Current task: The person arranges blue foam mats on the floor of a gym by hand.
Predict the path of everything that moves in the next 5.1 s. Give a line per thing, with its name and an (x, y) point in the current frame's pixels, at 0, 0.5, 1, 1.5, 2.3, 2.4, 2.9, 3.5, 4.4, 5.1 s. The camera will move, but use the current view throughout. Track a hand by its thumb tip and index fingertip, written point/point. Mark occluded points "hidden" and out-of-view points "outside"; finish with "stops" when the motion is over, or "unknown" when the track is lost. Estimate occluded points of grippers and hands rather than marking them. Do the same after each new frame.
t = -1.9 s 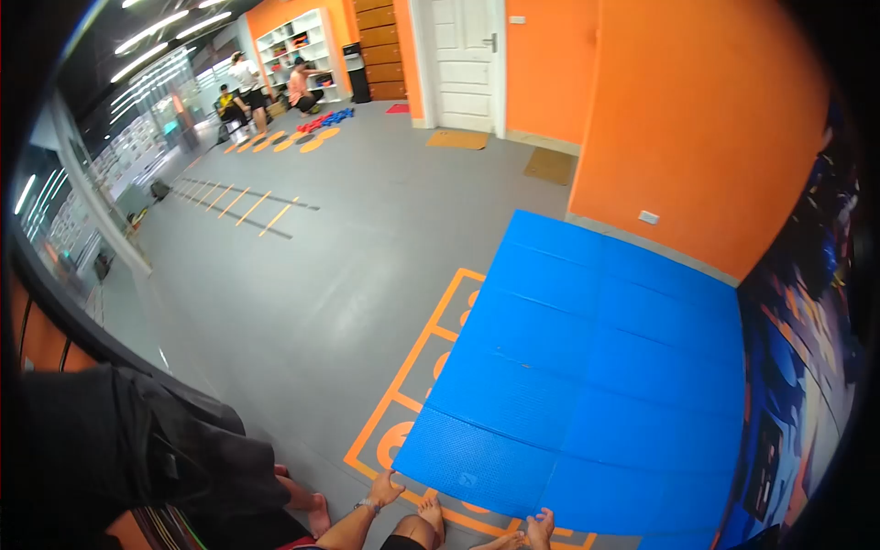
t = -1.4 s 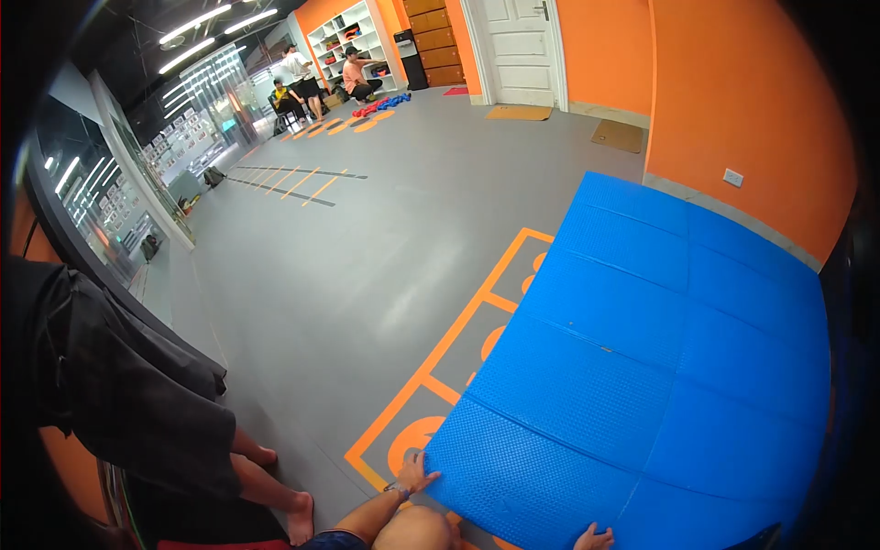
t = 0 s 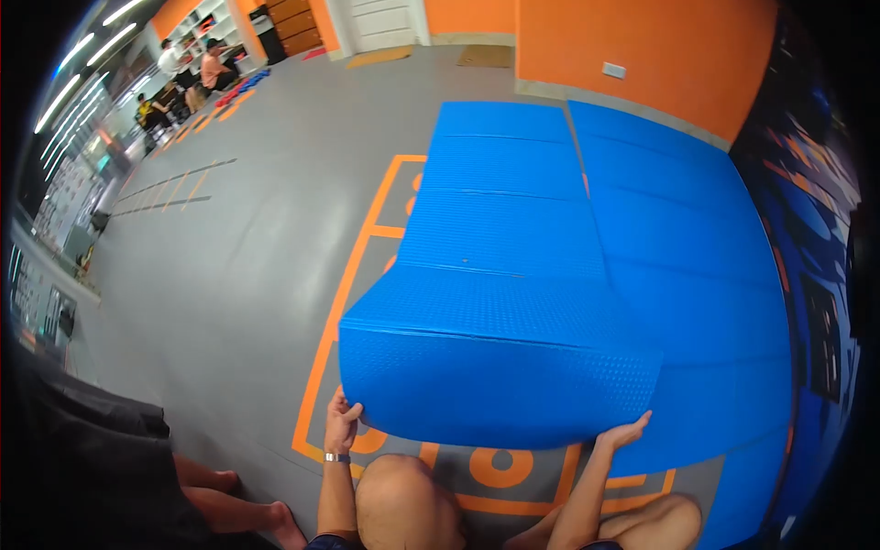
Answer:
blue folding foam mat: (502, 247) (511, 268) (503, 272) (504, 259) (495, 299) (493, 304) (492, 322) (500, 335) (501, 313) (493, 300)
left hand: (363, 405)/(355, 391) (352, 404)/(339, 377) (384, 357)/(379, 332) (396, 308)/(381, 281) (390, 353)/(376, 345) (390, 365)/(374, 355) (384, 388)/(376, 370) (375, 395)/(369, 370) (382, 335)/(382, 319) (396, 318)/(383, 312)
right hand: (652, 414)/(643, 401) (694, 408)/(688, 390) (637, 327)/(649, 328) (612, 314)/(635, 297) (592, 362)/(611, 355) (593, 369)/(611, 360) (594, 387)/(603, 372) (621, 400)/(627, 379) (611, 350)/(622, 326) (585, 320)/(605, 303)

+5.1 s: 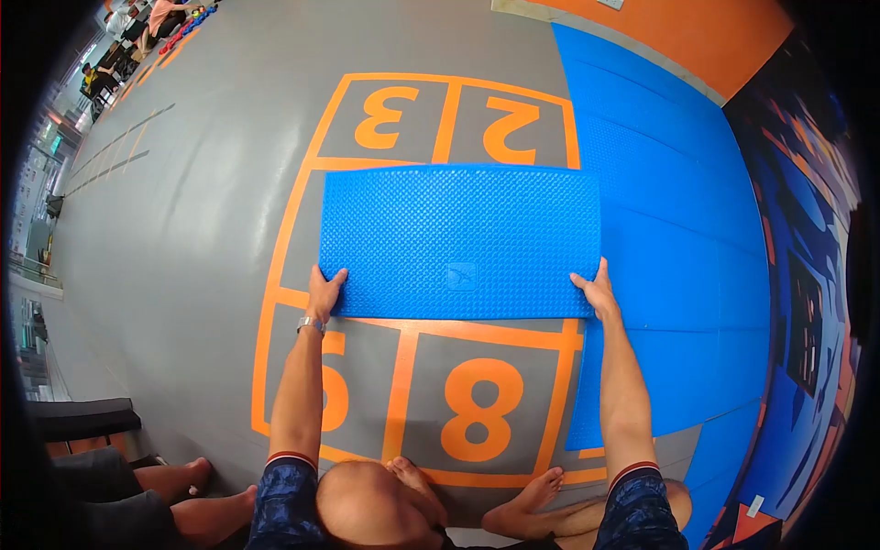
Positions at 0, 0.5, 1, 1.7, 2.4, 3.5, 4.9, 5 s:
blue folding foam mat: (461, 241) (448, 283) (478, 330) (749, 471) hidden hidden hidden hidden
left hand: (344, 271)/(330, 264) (333, 313)/(329, 308) (350, 379)/(336, 363) unknown
right hand: (573, 274)/(595, 255) (560, 310)/(575, 298) (611, 361)/(628, 340) unknown

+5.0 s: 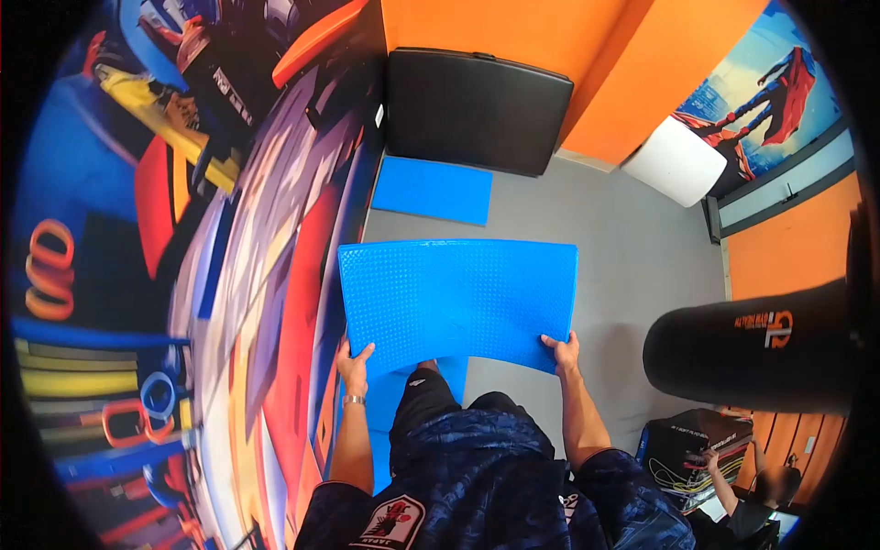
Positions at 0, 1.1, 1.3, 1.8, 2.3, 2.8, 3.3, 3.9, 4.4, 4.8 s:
blue folding foam mat: (459, 300) (441, 174) (441, 179) (433, 179) (453, 179) (453, 179) (453, 179) (453, 179) hidden hidden
left hand: (372, 345)/(363, 333) (370, 174)/(369, 171) (376, 179)/(376, 176) (375, 182)/(377, 179) (385, 178)/(377, 173) (429, 165)/(426, 157) (480, 176)/(483, 169) (558, 276)/(565, 272) (602, 345)/(606, 342) (623, 424)/(625, 423)
right hand: (543, 336)/(558, 327) (508, 192)/(516, 196) (500, 192)/(508, 195) (478, 195)/(487, 193) (471, 197)/(481, 196) (504, 188)/(515, 192) (498, 308)/(506, 319) (491, 388)/(492, 396) (502, 436)/(495, 443) (533, 474)/(520, 481)

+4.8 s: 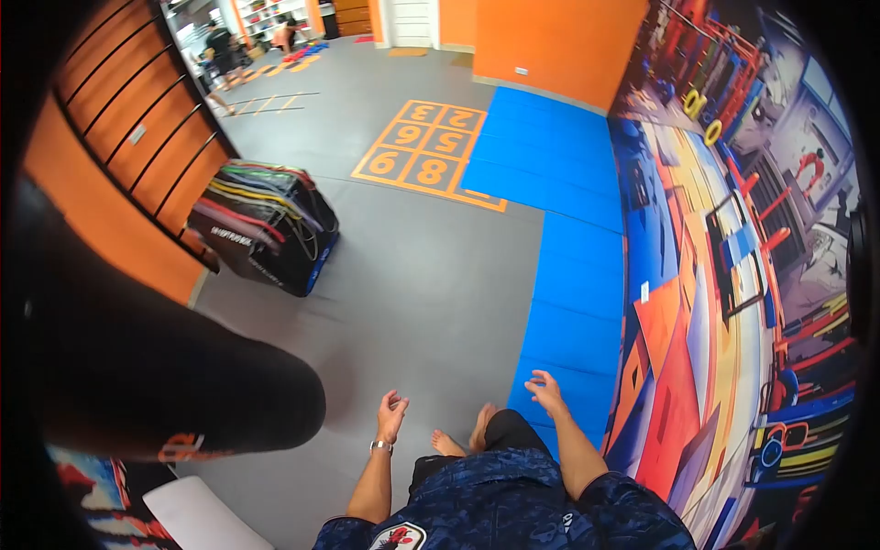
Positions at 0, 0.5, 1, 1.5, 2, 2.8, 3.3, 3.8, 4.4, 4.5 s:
blue folding foam mat: (514, 140) (514, 140) (514, 140) (514, 140) (514, 140) (514, 140) (514, 140) (514, 140) (509, 166) (509, 167)
left hand: (407, 400)/(396, 390) (449, 300)/(437, 293) (465, 215)/(454, 220) (463, 155)/(454, 159) (476, 129)/(466, 130) (484, 127)/(473, 124) (477, 142)/(470, 134) (470, 174)/(465, 165) (470, 181)/(463, 172) (469, 181)/(462, 174)
right hand: (527, 383)/(535, 371) (571, 311)/(576, 309) (574, 240)/(578, 243) (554, 171)/(558, 177) (555, 149)/(563, 153) (561, 144)/(568, 149) (553, 160)/(559, 160) (544, 188)/(549, 184) (538, 198)/(548, 196) (537, 197)/(547, 196)

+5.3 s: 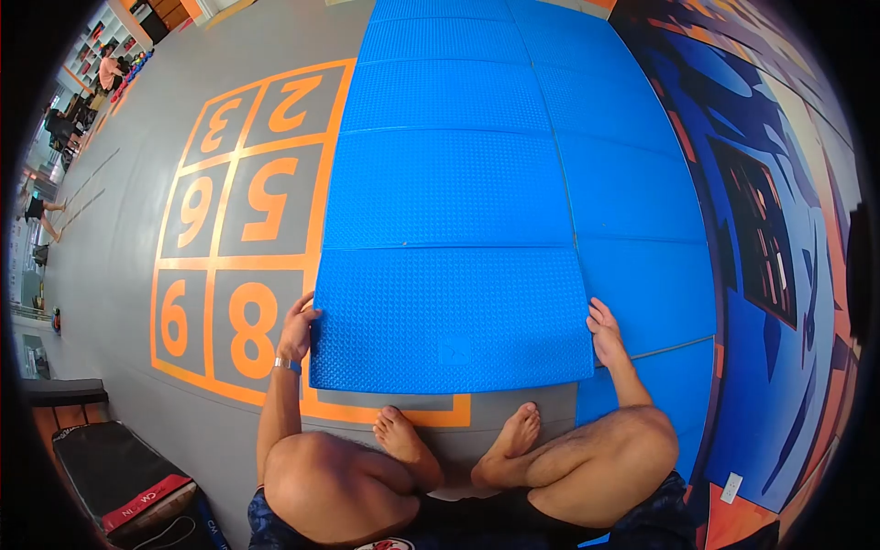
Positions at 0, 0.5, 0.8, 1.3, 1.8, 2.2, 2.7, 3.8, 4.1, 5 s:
blue folding foam mat: (445, 192) (444, 196) (448, 205) (449, 213) (440, 200) (445, 198) (439, 208) (443, 191) (442, 169) (442, 191)
left hand: (320, 316)/(319, 292) (322, 336)/(327, 308) (317, 337)/(316, 315) (310, 340)/(305, 320) (299, 353)/(294, 336) (288, 359)/(283, 345) (286, 366)/(281, 352) (293, 259)/(273, 226) (286, 195)/(273, 180) (285, 219)/(276, 212)
right hand: (589, 316)/(592, 300) (596, 327)/(591, 309) (601, 329)/(597, 303) (609, 326)/(613, 298) (606, 339)/(614, 302) (613, 329)/(621, 304) (620, 342)/(630, 321) (613, 235)/(623, 218) (609, 213)/(619, 202) (600, 226)/(604, 211)

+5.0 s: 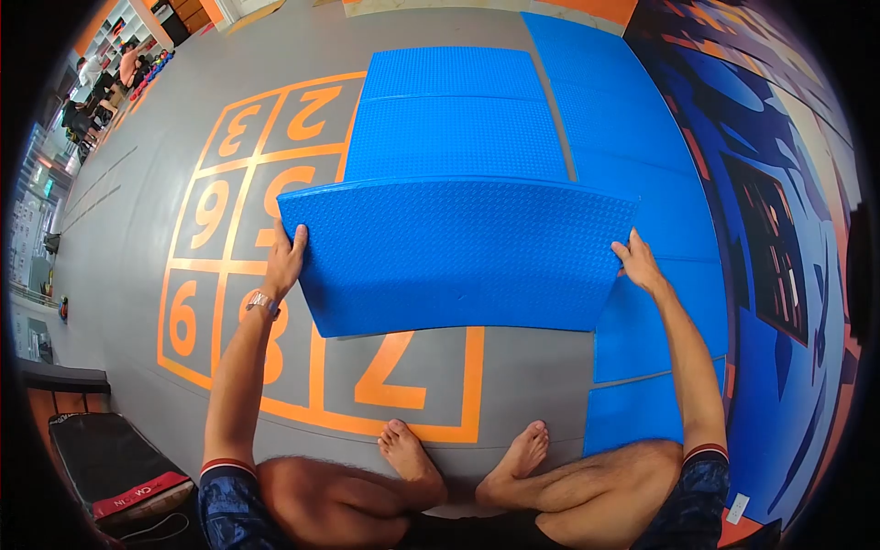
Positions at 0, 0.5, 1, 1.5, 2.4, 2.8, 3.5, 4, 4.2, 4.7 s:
blue folding foam mat: (458, 206) (452, 219) (455, 232) (455, 242) stops
left hand: (300, 225)/(292, 218) (317, 243)/(297, 230) (331, 293)/(311, 255) (343, 314)/(324, 282) (341, 315)/(324, 301) (323, 287)/(325, 289) (316, 280)/(317, 271) (308, 274)/(305, 258) (310, 268)/(303, 249) (309, 276)/(302, 240)
right hand: (615, 242)/(619, 228) (602, 259)/(605, 242) (591, 282)/(596, 270) (586, 306)/(590, 288) (583, 316)/(585, 298) (582, 300)/(583, 291) (592, 292)/(592, 278) (603, 282)/(608, 255) (609, 272)/(615, 244) (616, 270)/(626, 244)

